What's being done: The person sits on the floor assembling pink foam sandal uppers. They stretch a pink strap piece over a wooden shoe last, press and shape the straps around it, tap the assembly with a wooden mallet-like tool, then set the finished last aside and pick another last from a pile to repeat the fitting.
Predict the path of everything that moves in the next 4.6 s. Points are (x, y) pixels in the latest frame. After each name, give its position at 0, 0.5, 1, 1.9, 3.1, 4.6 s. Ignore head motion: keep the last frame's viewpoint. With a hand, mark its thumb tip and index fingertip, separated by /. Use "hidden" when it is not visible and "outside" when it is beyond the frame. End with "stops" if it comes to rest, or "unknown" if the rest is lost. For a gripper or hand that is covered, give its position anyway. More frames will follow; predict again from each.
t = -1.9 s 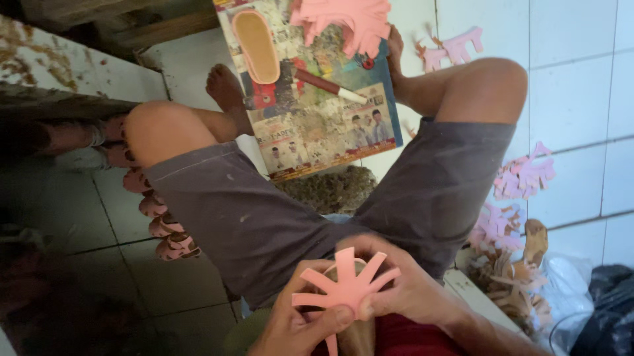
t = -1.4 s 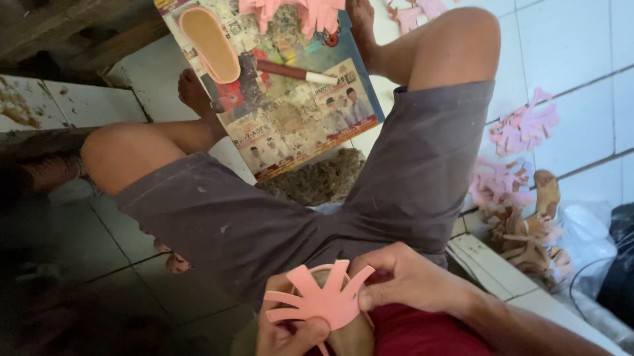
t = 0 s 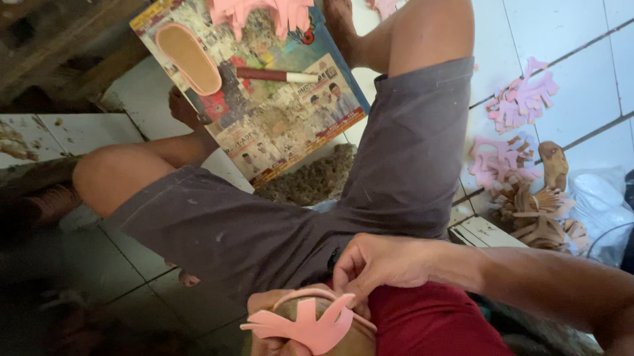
wooden shoe last with pink sandal upper: (322, 329) (330, 306) (354, 292) (347, 253) (380, 292) (346, 306)
left hand: (300, 335)/(299, 287) (329, 314)/(324, 259) (338, 319)/(333, 258) (308, 248)/(321, 240) (346, 282)/(353, 277) (350, 309)/(333, 270)
right hand: (347, 301)/(346, 305) (360, 304)/(316, 229) (365, 305)/(342, 273) (362, 239)/(335, 196) (415, 269)/(387, 248) (338, 262)/(352, 261)

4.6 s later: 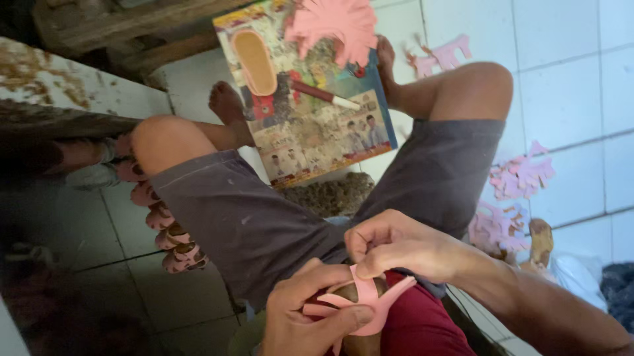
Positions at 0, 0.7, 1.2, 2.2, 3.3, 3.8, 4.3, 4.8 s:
wooden shoe last with pink sandal upper: (363, 311) (363, 315) (360, 309) (354, 308) (361, 337) (346, 306) (328, 312) (342, 325)
left hand: (367, 314)/(356, 277) (365, 318)/(357, 280) (359, 311)/(349, 279) (355, 313)/(350, 281) (339, 337)/(353, 323) (334, 313)/(327, 265) (305, 311)/(307, 277) (345, 319)/(335, 284)
right hand: (364, 271)/(374, 274) (361, 266)/(380, 272) (356, 260)/(371, 264) (366, 280)/(356, 261) (391, 342)/(371, 322) (399, 274)/(347, 253) (346, 272)/(343, 273) (357, 299)/(280, 259)

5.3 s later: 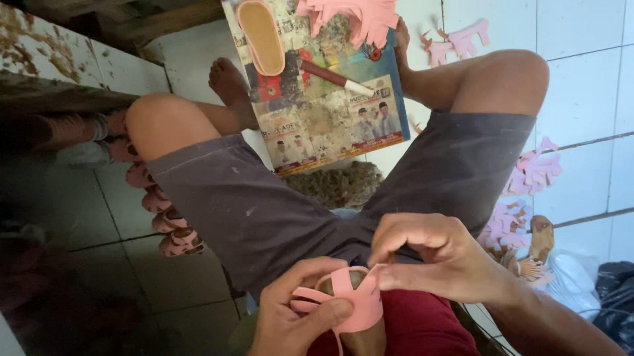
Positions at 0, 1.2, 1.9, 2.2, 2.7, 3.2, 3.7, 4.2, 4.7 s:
wooden shoe last with pink sandal upper: (357, 310) (373, 303) (387, 314) (379, 309) (383, 317) (371, 290) (361, 170) (404, 151) (394, 154)
left hand: (343, 304)/(341, 267) (371, 297)/(349, 280) (361, 287)/(419, 239) (356, 292)/(363, 279) (363, 294)/(367, 283) (349, 259)/(370, 242) (353, 202)/(348, 174) (351, 204)/(357, 194) (360, 161)/(354, 116)
right hand: (384, 284)/(377, 267) (397, 303)/(375, 247) (426, 311)/(398, 272) (408, 303)/(383, 224) (414, 333)/(388, 238) (396, 289)/(380, 213) (380, 192)/(372, 155) (428, 143)/(388, 142) (412, 133)/(375, 137)

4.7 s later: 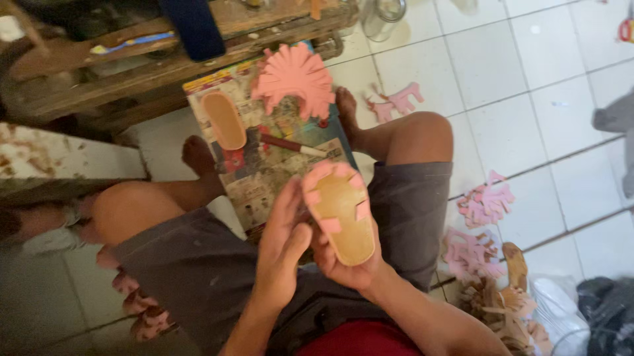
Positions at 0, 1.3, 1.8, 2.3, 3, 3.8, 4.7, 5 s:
wooden shoe last with pink sandal upper: (340, 213) (307, 265) (319, 281) (339, 329) (341, 342) (342, 346) (322, 260) (321, 258)
left hand: (306, 225)/(299, 187) (296, 287)/(296, 231) (301, 280)/(332, 250) (321, 319)/(344, 315) (345, 338)/(347, 339) (342, 340)/(348, 341) (296, 251)/(310, 219) (298, 260)/(308, 219)
right hand: (353, 193)/(321, 201) (338, 272)/(321, 240) (349, 253)/(323, 214) (377, 306)/(355, 293) (394, 319)/(370, 308) (401, 328)/(375, 311) (364, 249)/(336, 222) (344, 250)/(332, 225)

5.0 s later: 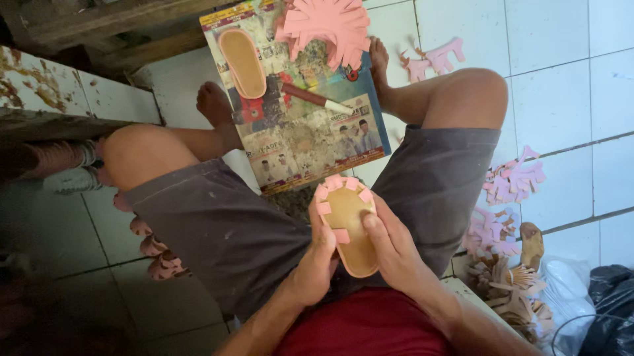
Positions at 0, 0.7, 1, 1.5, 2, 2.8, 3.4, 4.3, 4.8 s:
wooden shoe last with pink sandal upper: (349, 224) (276, 177) (284, 181) (287, 183) (297, 175) (315, 142) (315, 142) (315, 142) (319, 136)
pink foam heel strap piece: (444, 55) (444, 55) (444, 55) (444, 55) (468, 41) (349, 165) (346, 182) (329, 179) (366, 168)
left hand: (321, 223)/(332, 181) (269, 162)/(299, 144) (307, 163)/(284, 143) (320, 171)/(315, 152) (333, 164)/(332, 154) (343, 170)/(366, 162) (332, 211)/(344, 217) (323, 191)/(351, 180) (337, 135)/(318, 102)
right hand: (370, 217)/(357, 189) (500, 164)/(481, 156) (445, 147)/(443, 146) (433, 31)/(438, 29) (485, 2)/outside (446, 154)/(421, 156) (372, 187)/(382, 172) (340, 228)/(350, 199) (389, 184)/(392, 182)

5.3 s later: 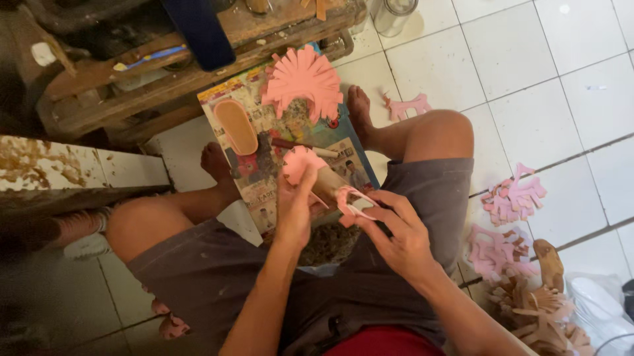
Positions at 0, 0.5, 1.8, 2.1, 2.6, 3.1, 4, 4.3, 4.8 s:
wooden shoe last with pink sandal upper: (315, 174) (325, 193) (305, 232) (303, 229) (309, 199) (320, 175) (217, 231) stops
pink foam heel strap piece: (352, 205) (351, 201) (329, 228) (327, 226) (336, 209) (329, 206) (213, 221) (218, 225) (219, 227)
left hand: (310, 170)/(304, 160) (336, 199)/(324, 176) (312, 243)/(287, 211) (309, 236)/(293, 212) (329, 236)/(302, 218) (322, 217)/(307, 217) (216, 236)/(206, 232) (217, 235)/(210, 232) (222, 240)/(213, 235)
right hand: (361, 220)/(367, 209) (353, 223)/(355, 187) (333, 259)/(336, 222) (329, 256)/(332, 219) (351, 218)/(346, 194) (347, 202)/(341, 201) (212, 225)/(214, 217) (211, 222)/(202, 216) (218, 238)/(205, 225)

